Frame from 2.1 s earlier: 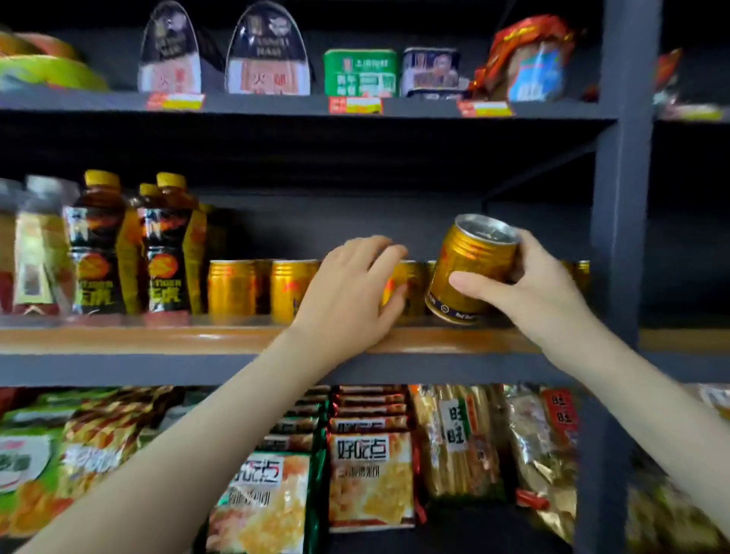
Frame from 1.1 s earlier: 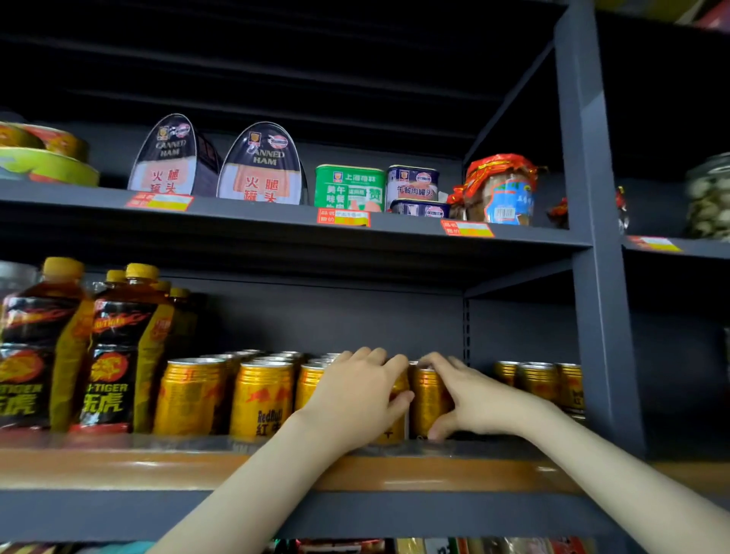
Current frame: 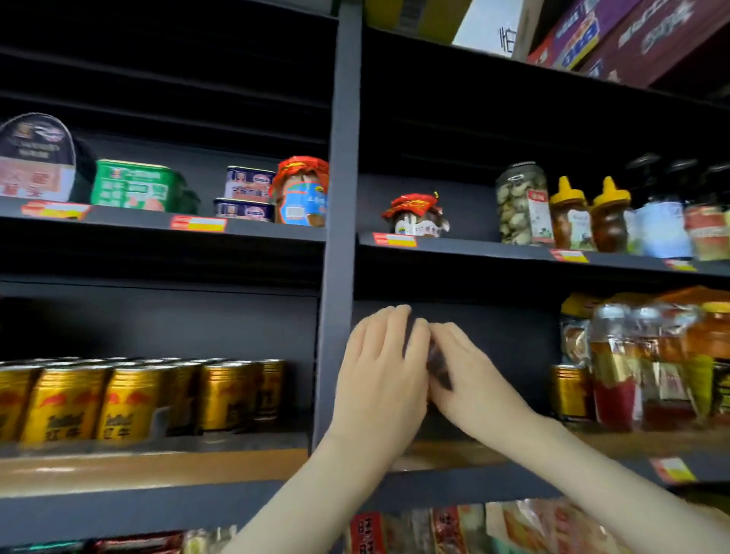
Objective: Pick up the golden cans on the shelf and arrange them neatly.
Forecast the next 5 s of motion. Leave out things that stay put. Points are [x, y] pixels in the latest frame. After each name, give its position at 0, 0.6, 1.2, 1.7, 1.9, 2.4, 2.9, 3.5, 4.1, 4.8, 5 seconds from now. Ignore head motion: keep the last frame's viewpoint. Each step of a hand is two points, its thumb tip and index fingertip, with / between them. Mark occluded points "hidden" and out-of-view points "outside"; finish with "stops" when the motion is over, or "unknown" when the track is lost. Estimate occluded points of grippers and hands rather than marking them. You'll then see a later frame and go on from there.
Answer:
golden Red Bull can: hidden [402, 379] [423, 359] [521, 372] [527, 414] outside outside hidden hidden outside outside
left hand: [414, 360]/[417, 329] [376, 400]/[366, 357] [415, 375]/[410, 336] [514, 401]/[496, 329] [515, 449]/[503, 351] outside unknown
right hand: [414, 364]/[404, 327] [410, 401]/[390, 342] [419, 380]/[409, 338] [500, 406]/[524, 334] [496, 461]/[536, 360] outside unknown

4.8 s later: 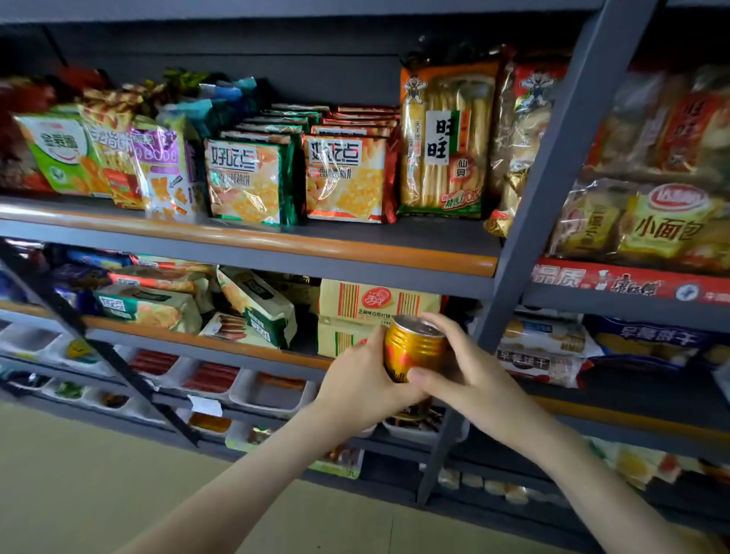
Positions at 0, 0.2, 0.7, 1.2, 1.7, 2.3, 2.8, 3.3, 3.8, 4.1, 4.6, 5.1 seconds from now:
golden Red Bull can: [413, 356] [418, 292] outside outside outside outside stops
left hand: [440, 379]/[403, 337] [439, 318]/[400, 278] outside outside outside outside outside outside outside outside unknown
right hand: [412, 367]/[411, 310] [402, 305]/[415, 240] outside outside outside outside outside outside outside outside unknown

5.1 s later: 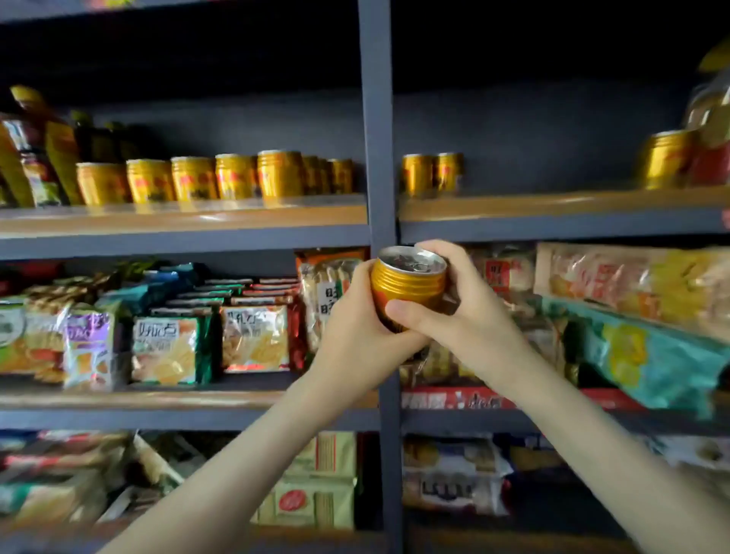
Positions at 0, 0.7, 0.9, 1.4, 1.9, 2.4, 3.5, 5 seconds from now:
golden Red Bull can: [408, 288] [257, 524] [252, 535] [230, 551] [220, 491] [225, 360] [315, 113] [348, 168]
left hand: [441, 322]/[406, 262] [281, 537]/[273, 488] [252, 497]/[272, 513] [219, 517]/[246, 531] [204, 471]/[228, 474] [234, 349]/[236, 314] [277, 161]/[284, 122] [449, 137]/[461, 79]
right hand: [383, 308]/[405, 244] outside/[264, 461] outside/[244, 486] outside/[225, 508] [195, 517]/[229, 488] [212, 389]/[230, 343] [300, 131]/[347, 104] [500, 161]/[489, 100]

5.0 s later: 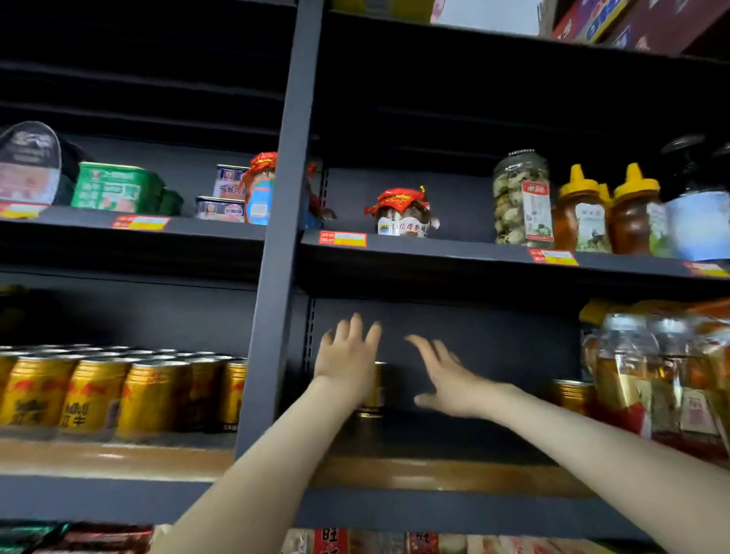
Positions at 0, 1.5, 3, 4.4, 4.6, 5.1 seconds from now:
golden Red Bull can: [373, 390] [406, 457] outside [602, 411] [595, 423] [602, 415]
left hand: [361, 363]/[375, 311] [409, 480]/[401, 417] outside [601, 431]/[567, 420] [587, 434]/[560, 430] [345, 364]/[336, 329]
right hand: [414, 393]/[402, 331] [411, 435]/[404, 403] unknown

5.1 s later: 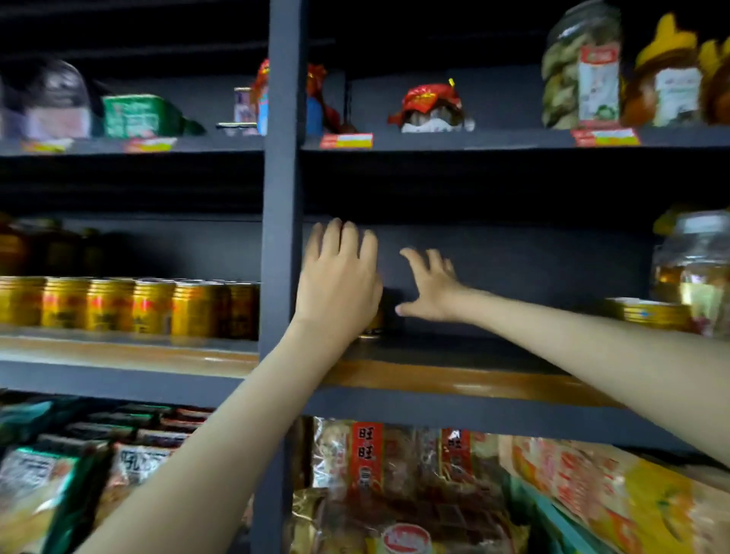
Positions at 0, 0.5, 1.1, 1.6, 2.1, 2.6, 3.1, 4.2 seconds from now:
golden Red Bull can: [373, 321] [370, 310] [392, 281] [398, 358] outside outside outside outside
left hand: [363, 281]/[353, 247] [355, 281]/[347, 239] [395, 274]/[371, 239] [430, 411]/[398, 301] outside outside outside outside
right hand: [395, 307]/[402, 247] [350, 303]/[365, 268] [377, 277]/[395, 232] [359, 372]/[381, 288] outside outside outside outside

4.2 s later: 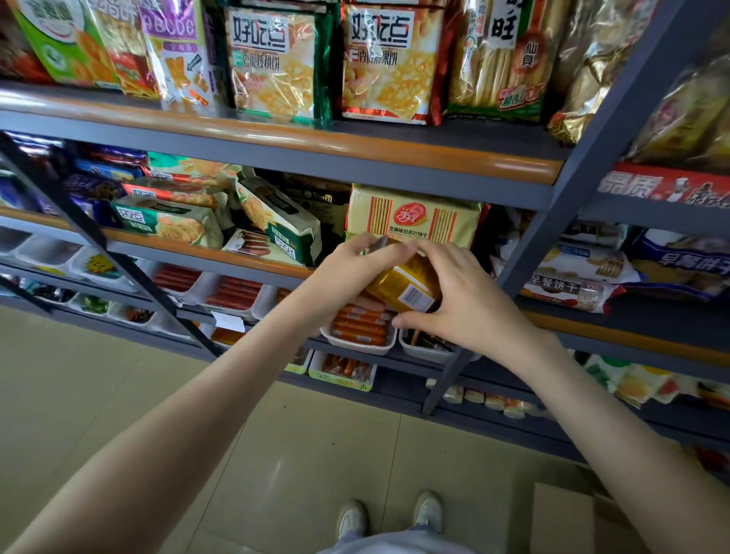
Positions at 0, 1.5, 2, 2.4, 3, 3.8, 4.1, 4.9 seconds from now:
golden Red Bull can: [403, 278] hidden outside outside outside hidden hidden hidden
left hand: [414, 247]/[404, 246] outside outside outside unknown

